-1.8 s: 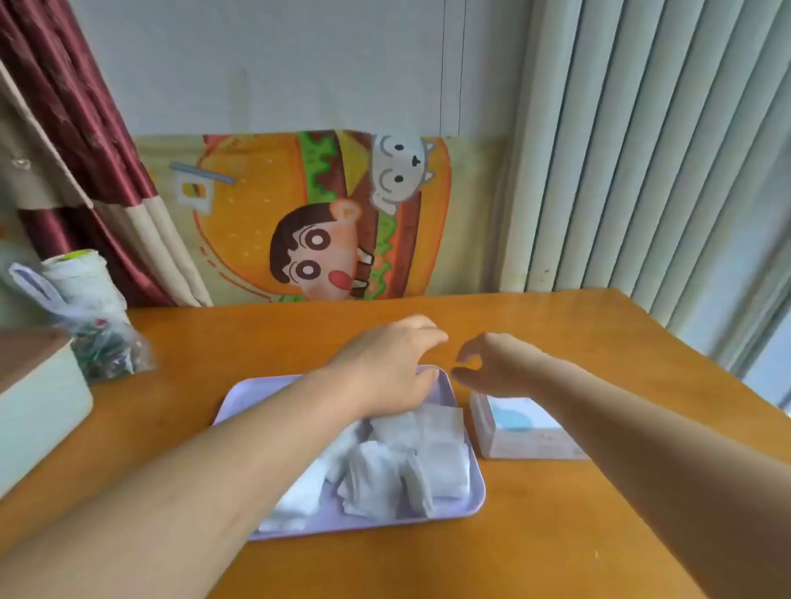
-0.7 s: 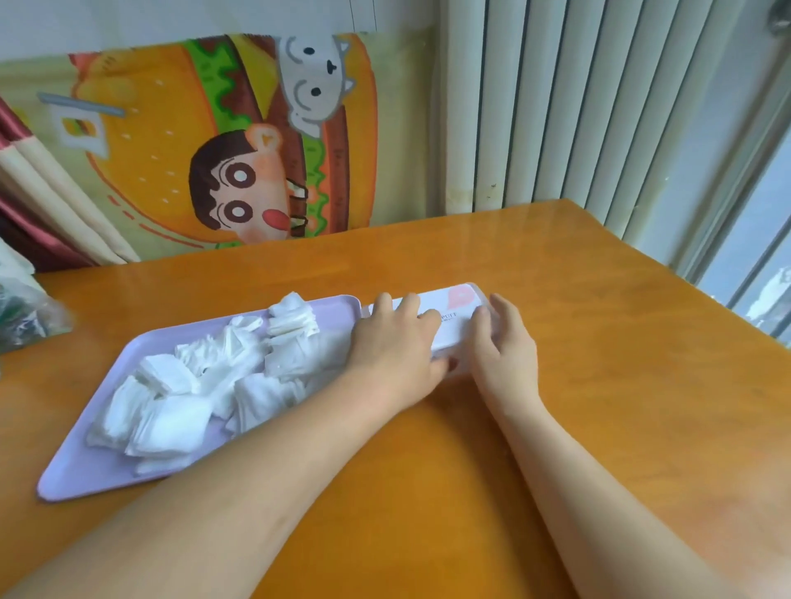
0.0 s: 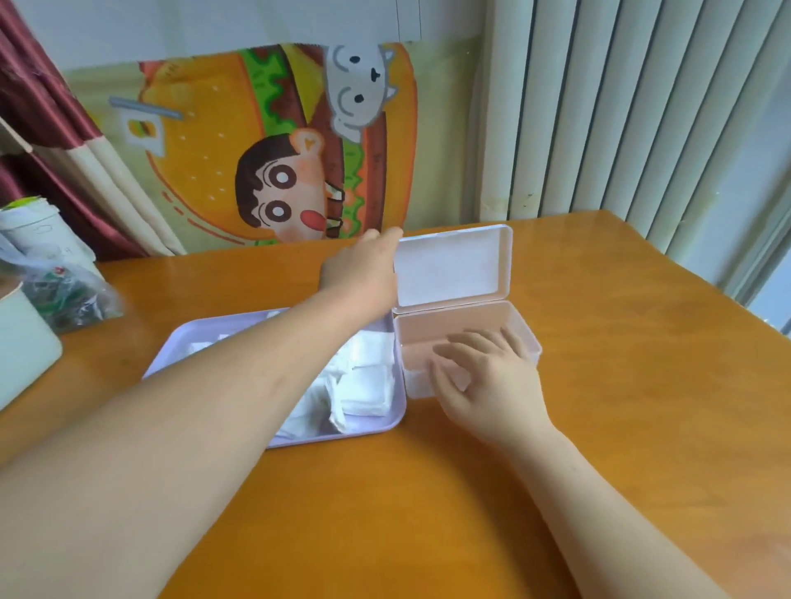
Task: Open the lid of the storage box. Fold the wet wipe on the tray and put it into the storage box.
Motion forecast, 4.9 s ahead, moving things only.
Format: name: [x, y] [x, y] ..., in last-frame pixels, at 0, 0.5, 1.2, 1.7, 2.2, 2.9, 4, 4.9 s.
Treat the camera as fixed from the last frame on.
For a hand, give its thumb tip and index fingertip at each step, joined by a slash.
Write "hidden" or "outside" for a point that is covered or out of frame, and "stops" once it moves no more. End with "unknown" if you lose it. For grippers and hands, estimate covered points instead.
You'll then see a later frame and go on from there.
translucent plastic storage box with hinged lid: [460, 311] [467, 333] [467, 339] stops
stack of white wet wipes: [335, 403] [335, 403] [339, 384] [373, 391] [390, 387] [403, 372] [366, 404] [372, 388]
left hand: [382, 270]/[393, 235] [344, 336]/[364, 325] [342, 385]/[341, 384] [364, 386]/[366, 386] [341, 377]/[349, 366] [352, 382]/[355, 375] [362, 393]/[353, 380] [375, 398]/[378, 393]
right hand: [439, 362]/[442, 356] [418, 365]/[438, 367] [387, 406]/[377, 364] [394, 376]/[402, 386] [414, 374]/[405, 372] [427, 357]/[423, 342] [395, 386]/[384, 379] [400, 405]/[385, 338]

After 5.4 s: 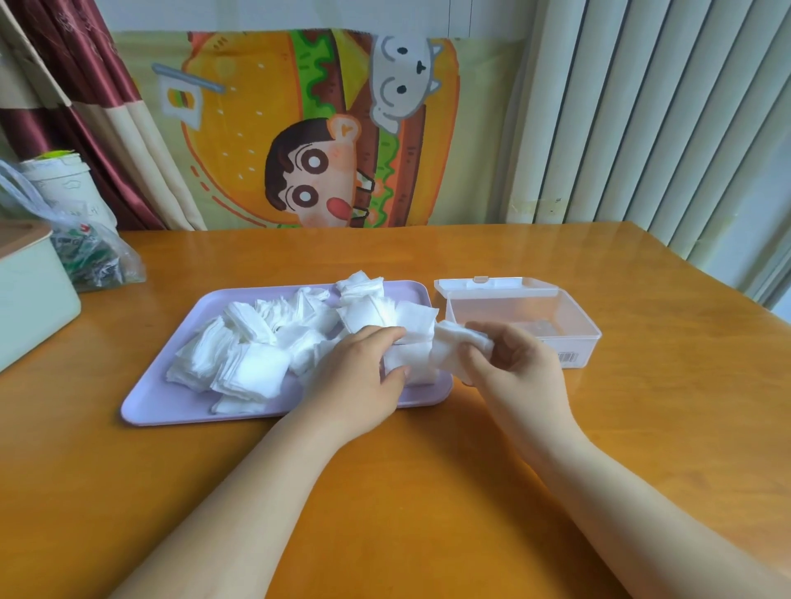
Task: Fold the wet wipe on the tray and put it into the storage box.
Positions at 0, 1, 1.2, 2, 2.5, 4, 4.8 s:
stack of white wet wipes: [460, 347] [430, 357] [432, 362] [443, 362] [465, 345] [445, 365] [430, 347]
left hand: [407, 362]/[407, 325] [411, 353]/[417, 350] [413, 360]/[415, 352] [445, 383]/[454, 327] [406, 355]/[408, 327] [426, 374]/[435, 356] [398, 340]/[393, 333]
right hand: [470, 348]/[464, 327] [450, 355]/[442, 337] [453, 357]/[444, 338] [433, 364]/[452, 313] [471, 338]/[472, 341] [450, 363]/[443, 339] [447, 365]/[444, 347]

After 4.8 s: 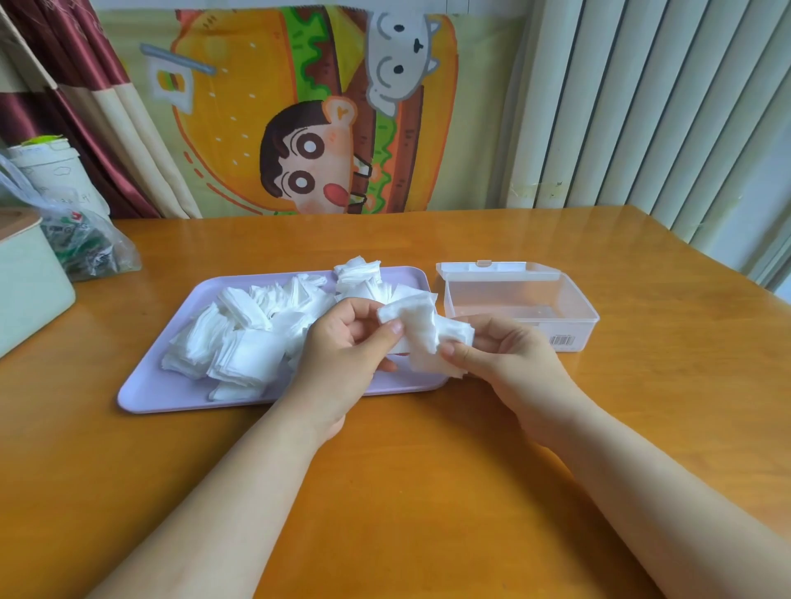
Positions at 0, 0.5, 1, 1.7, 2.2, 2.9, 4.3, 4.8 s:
stack of white wet wipes: [429, 332] [436, 345] [432, 340] [477, 301] [518, 264] [475, 281] [465, 280] [465, 280]
stack of white wet wipes: [414, 302] [414, 302] [414, 302] hidden hidden hidden [417, 340] [414, 328]
left hand: [396, 325]/[392, 318] [415, 348]/[412, 335] [429, 358]/[414, 309] [462, 310]/[467, 303] [467, 317]/[478, 309] [462, 305]/[462, 296] [407, 342]/[414, 307] [406, 333]/[411, 307]
right hand: [446, 350]/[443, 332] [452, 352]/[444, 332] [441, 364]/[440, 328] [477, 312]/[471, 296] [510, 277]/[534, 294] [472, 301]/[491, 294] [449, 349]/[443, 339] [426, 343]/[433, 302]

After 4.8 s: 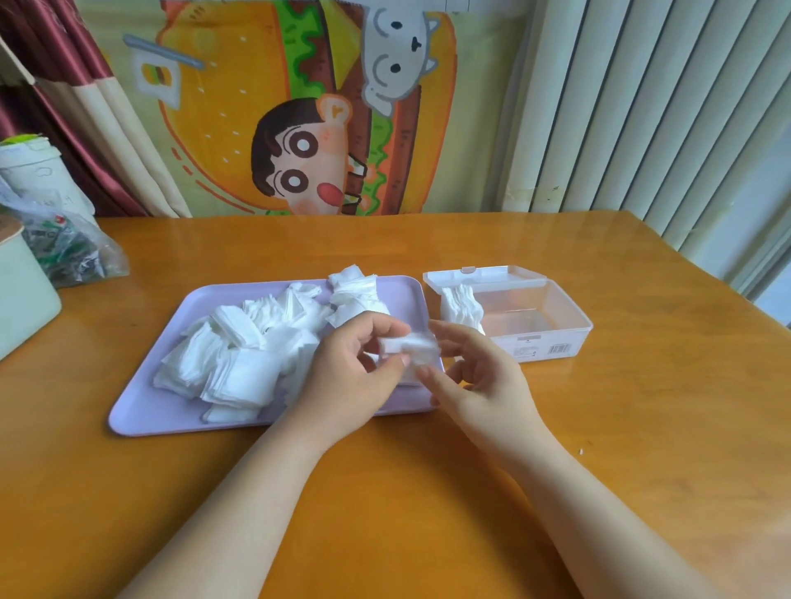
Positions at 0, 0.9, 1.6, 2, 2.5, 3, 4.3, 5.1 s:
stack of white wet wipes: [410, 353] [436, 366] [437, 378] [458, 350] [456, 348] [465, 337] [429, 372] [437, 358]
left hand: [402, 355]/[407, 331] [413, 378]/[426, 338] [420, 367]/[423, 338] [399, 361]/[392, 320] [393, 378]/[404, 336] [401, 359]/[404, 341] [428, 386]/[417, 360] [447, 386]/[439, 319]
right hand: [422, 366]/[430, 326] [445, 346]/[432, 347] [428, 356]/[442, 331] [468, 358]/[473, 359] [466, 358]/[468, 358] [471, 345]/[472, 343] [434, 340]/[419, 355] [443, 361]/[445, 369]

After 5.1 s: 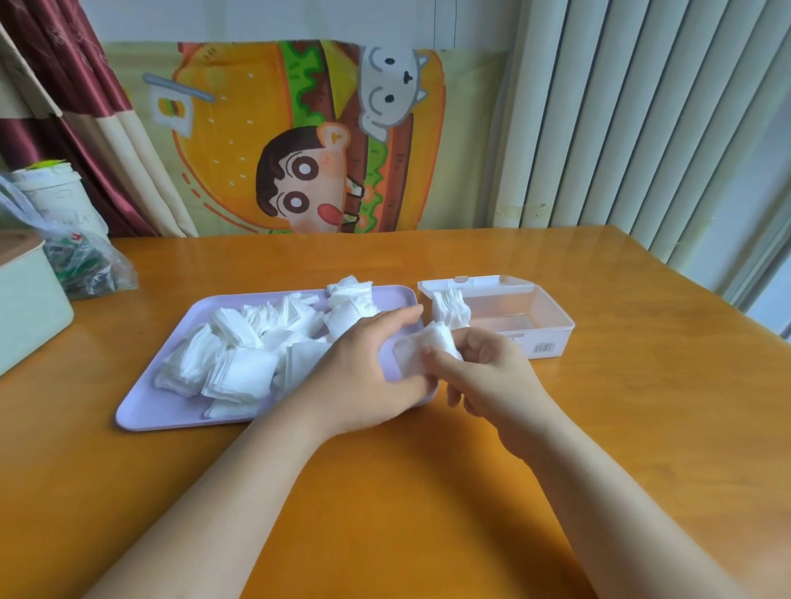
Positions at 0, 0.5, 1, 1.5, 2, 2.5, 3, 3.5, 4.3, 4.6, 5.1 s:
stack of white wet wipes: [425, 351] [462, 326] [496, 298] [474, 311] stops
stack of white wet wipes: [303, 366] [303, 366] [303, 366] [303, 366] [325, 366] [346, 366] [368, 366] [356, 350] [400, 350] [401, 343] [403, 354]
left hand: [435, 377]/[427, 314] [482, 357]/[476, 304] [459, 324]/[453, 293] [457, 325]/[454, 308] [362, 357]/[371, 351] [336, 368]/[348, 359] [381, 375]/[372, 330] [361, 343]/[349, 331] [374, 354]/[382, 326] [362, 345]/[366, 320] [375, 354]/[382, 328]
right hand: [431, 354]/[434, 362] [470, 319]/[477, 343] [502, 304]/[515, 304] [481, 312]/[487, 319] [447, 300]/[434, 295] [401, 387]/[384, 378] [416, 371]/[406, 361] [408, 361]/[404, 352] [422, 342]/[415, 332] [432, 335]/[425, 336] [420, 343]/[423, 351]

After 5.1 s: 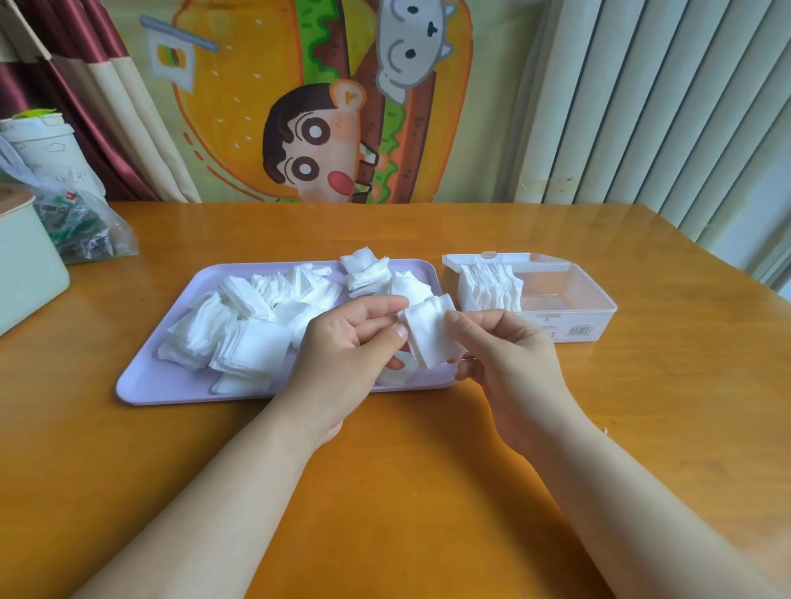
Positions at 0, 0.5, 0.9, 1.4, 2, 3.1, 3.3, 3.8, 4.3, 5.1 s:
stack of white wet wipes: [431, 331] [431, 337] [423, 331] [429, 340] [423, 351] [421, 336] [419, 342] [427, 346] [428, 348] [426, 337]
left hand: [399, 330]/[407, 301] [409, 335]/[414, 306] [409, 329]/[407, 304] [408, 335]/[412, 307] [408, 337]/[412, 308] [401, 342]/[417, 314] [405, 336]/[419, 313] [408, 354]/[425, 332] [407, 357]/[428, 333] [403, 322]/[406, 317]
right hand: [450, 320]/[453, 329] [450, 320]/[461, 330] [431, 328]/[428, 328] [438, 326]/[443, 305] [434, 339]/[425, 331] [440, 328]/[430, 328] [436, 331]/[428, 334] [436, 336]/[437, 342] [434, 338]/[443, 346] [450, 328]/[430, 333]

